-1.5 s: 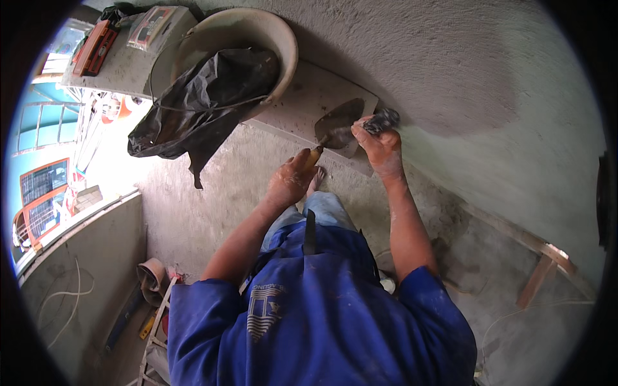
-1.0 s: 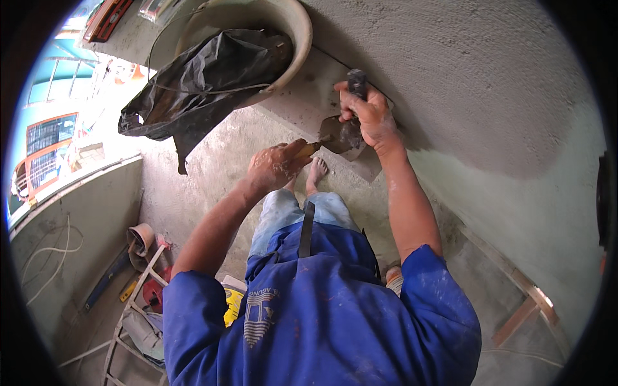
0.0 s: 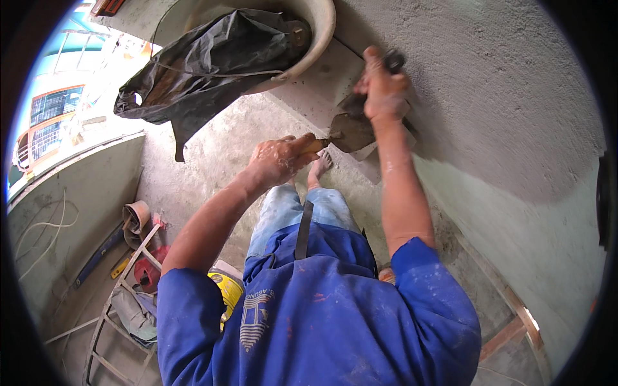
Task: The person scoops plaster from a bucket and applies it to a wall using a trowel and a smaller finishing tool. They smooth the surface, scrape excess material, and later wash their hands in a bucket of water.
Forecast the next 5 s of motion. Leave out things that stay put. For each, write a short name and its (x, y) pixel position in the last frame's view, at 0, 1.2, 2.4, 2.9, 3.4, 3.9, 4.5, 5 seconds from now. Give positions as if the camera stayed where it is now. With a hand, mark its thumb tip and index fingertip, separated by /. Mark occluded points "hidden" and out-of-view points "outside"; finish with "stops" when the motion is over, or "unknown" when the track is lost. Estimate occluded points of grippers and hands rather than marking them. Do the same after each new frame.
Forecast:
black-handled putty knife: (375, 83) (376, 89) (356, 108) (399, 96) (357, 113) (376, 93) (369, 119) (388, 102)
left hand: (315, 157)/(315, 143) (314, 157)/(314, 143) (317, 158)/(314, 146) (315, 157)/(312, 144) (315, 160)/(313, 145) (316, 158)/(313, 144) (324, 169)/(313, 156) (325, 167)/(317, 150)
right hand: (368, 51)/(363, 77) (381, 61)/(374, 81) (378, 75)/(368, 95) (404, 73)/(395, 87) (381, 82)/(373, 98) (386, 61)/(379, 83) (368, 90)/(370, 107) (392, 71)/(386, 92)

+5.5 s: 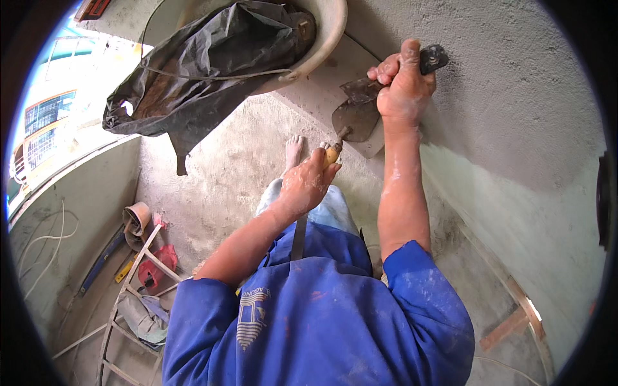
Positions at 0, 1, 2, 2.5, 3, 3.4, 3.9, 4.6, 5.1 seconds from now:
black-handled putty knife: (390, 76) (363, 93) (365, 115) (393, 120) (382, 121) (393, 122) (389, 124) (378, 125) (432, 118)
left hand: (336, 168)/(321, 153) (337, 170)/(322, 153) (334, 173)/(324, 152) (334, 171)/(323, 151) (335, 172)/(324, 154) (335, 170)/(323, 153) (334, 171)/(323, 141) (334, 169)/(324, 143) (334, 165)/(323, 146)
right hand: (400, 43)/(389, 67) (367, 57)/(366, 80) (351, 91)/(358, 101) (393, 99)/(386, 109) (393, 96)/(386, 112) (399, 98)/(392, 116) (395, 95)/(393, 117) (382, 96)/(381, 111) (438, 90)/(428, 108)

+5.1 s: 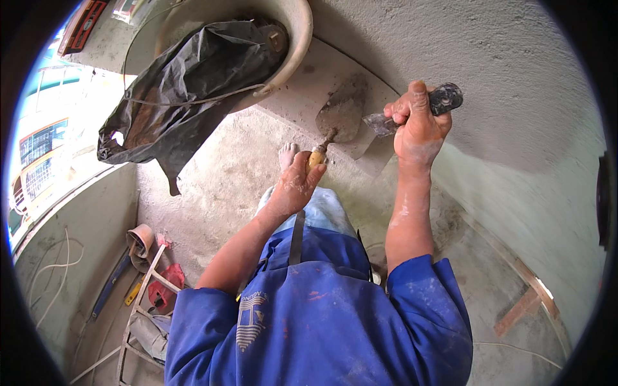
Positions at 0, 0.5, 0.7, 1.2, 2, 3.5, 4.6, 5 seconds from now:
pointed trowel with wooden handle: (333, 130) (333, 128) (336, 128) (327, 139) (307, 162) (192, 242) (183, 237) (173, 237)
black-handled putty knife: (409, 112) (375, 120) (385, 128) (372, 113) (323, 137) (109, 318) (145, 307) (144, 355)
left hand: (322, 169)/(310, 152) (328, 169)/(314, 152) (324, 167)/(320, 162) (305, 161)/(317, 168) (289, 187)/(309, 190) (200, 266)/(218, 254) (204, 265)/(189, 261) (204, 267)/(190, 262)
right hand: (412, 83)/(405, 102) (379, 92)/(375, 115) (391, 104)/(386, 120) (403, 73)/(390, 92) (341, 79)/(333, 102) (86, 324)/(100, 312) (109, 306)/(129, 295) (132, 355)/(135, 345)

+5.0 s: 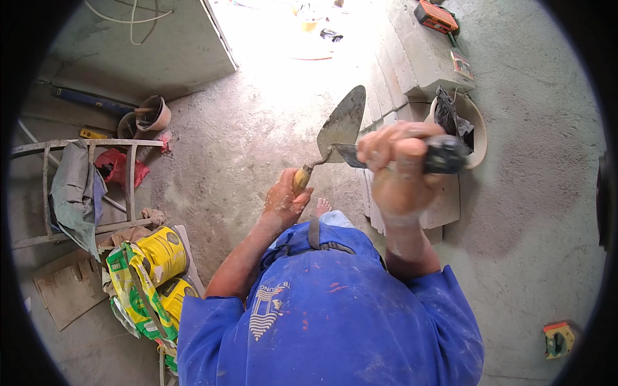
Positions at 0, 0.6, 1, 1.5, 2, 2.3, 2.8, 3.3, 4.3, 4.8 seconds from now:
pointed trowel with wooden handle: (330, 147) (327, 151) (327, 140) (335, 128) (332, 142) (335, 144) (330, 138) (330, 136) (352, 102) (332, 152)
black-handled putty knife: (391, 155) (357, 149) (400, 149) (348, 153) (404, 158) (400, 164) (415, 173) (373, 154) (339, 132) (373, 141)
left hand: (310, 190)/(298, 174) (311, 189)/(301, 168) (313, 185)/(302, 164) (320, 184)/(310, 162) (318, 190)/(307, 171) (324, 187)/(318, 174) (315, 176)/(318, 161) (316, 177)/(318, 153) (334, 192)/(325, 162) (326, 192)/(319, 166)
right hand: (394, 135)/(389, 139) (354, 129)/(355, 139) (390, 149)/(386, 146) (328, 158)/(341, 156) (378, 155)/(380, 149) (382, 168)/(382, 160) (429, 182)/(416, 163) (374, 140)/(374, 140) (320, 128)/(330, 137) (354, 123)/(361, 137)

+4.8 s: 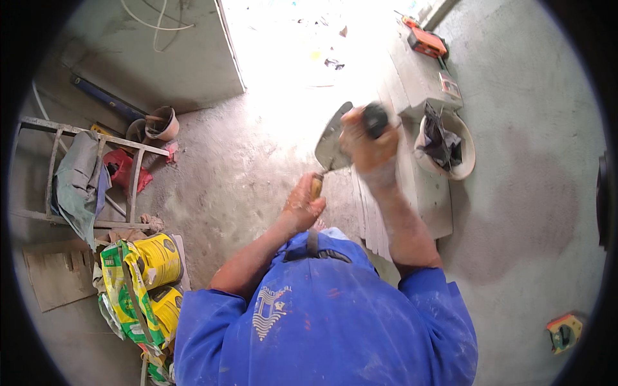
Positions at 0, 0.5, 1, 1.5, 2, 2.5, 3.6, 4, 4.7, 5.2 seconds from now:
pointed trowel with wooden handle: (329, 159) (321, 155) (337, 150) (338, 157) (338, 154) (356, 167) (349, 155) (334, 155) (310, 148) (266, 86)
black-handled putty knife: (362, 133) (390, 115) (362, 133) (376, 126) (402, 109) (359, 130) (374, 142) (423, 130) (415, 169) (343, 68)
left hand: (323, 196)/(317, 172) (319, 196)/(312, 174) (328, 194)/(322, 168) (329, 195)/(324, 169) (328, 196)/(326, 169) (334, 202)/(338, 174) (333, 192)/(331, 170) (326, 192)/(322, 172) (312, 171)/(305, 161) (266, 100)/(263, 97)
right hand: (346, 118)/(352, 131) (374, 86)/(372, 105) (355, 101)/(357, 116) (371, 96)/(372, 111) (393, 80)/(388, 103) (360, 97)/(363, 112) (372, 110)/(373, 120) (449, 100)/(433, 123) (424, 149)/(419, 156) (341, 54)/(342, 65)

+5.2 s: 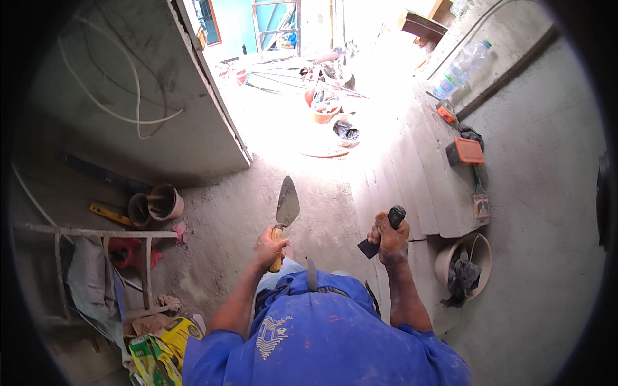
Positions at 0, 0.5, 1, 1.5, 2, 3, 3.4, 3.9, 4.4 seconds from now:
pointed trowel with wooden handle: (285, 217) (303, 137) (304, 102) (293, 98) (293, 100) (292, 114) (266, 129) (265, 132) (269, 121)
black-handled putty knife: (381, 233) (333, 149) (315, 104) (305, 101) (307, 102) (312, 110) (289, 123) (279, 129) (286, 122)
left hand: (289, 240)/(283, 229) (300, 157)/(299, 150) (311, 121)/(303, 118) (307, 110)/(295, 113) (307, 107)/(297, 114) (305, 125)/(300, 127) (275, 135)/(270, 142) (264, 144)/(264, 148) (271, 138)/(267, 136)
right hand: (380, 213)/(379, 224) (332, 130)/(332, 142) (315, 85)/(315, 94) (303, 83)/(304, 91) (302, 79)/(304, 89) (308, 88)/(307, 94) (286, 101)/(285, 105) (282, 107)/(280, 112) (294, 104)/(290, 110)

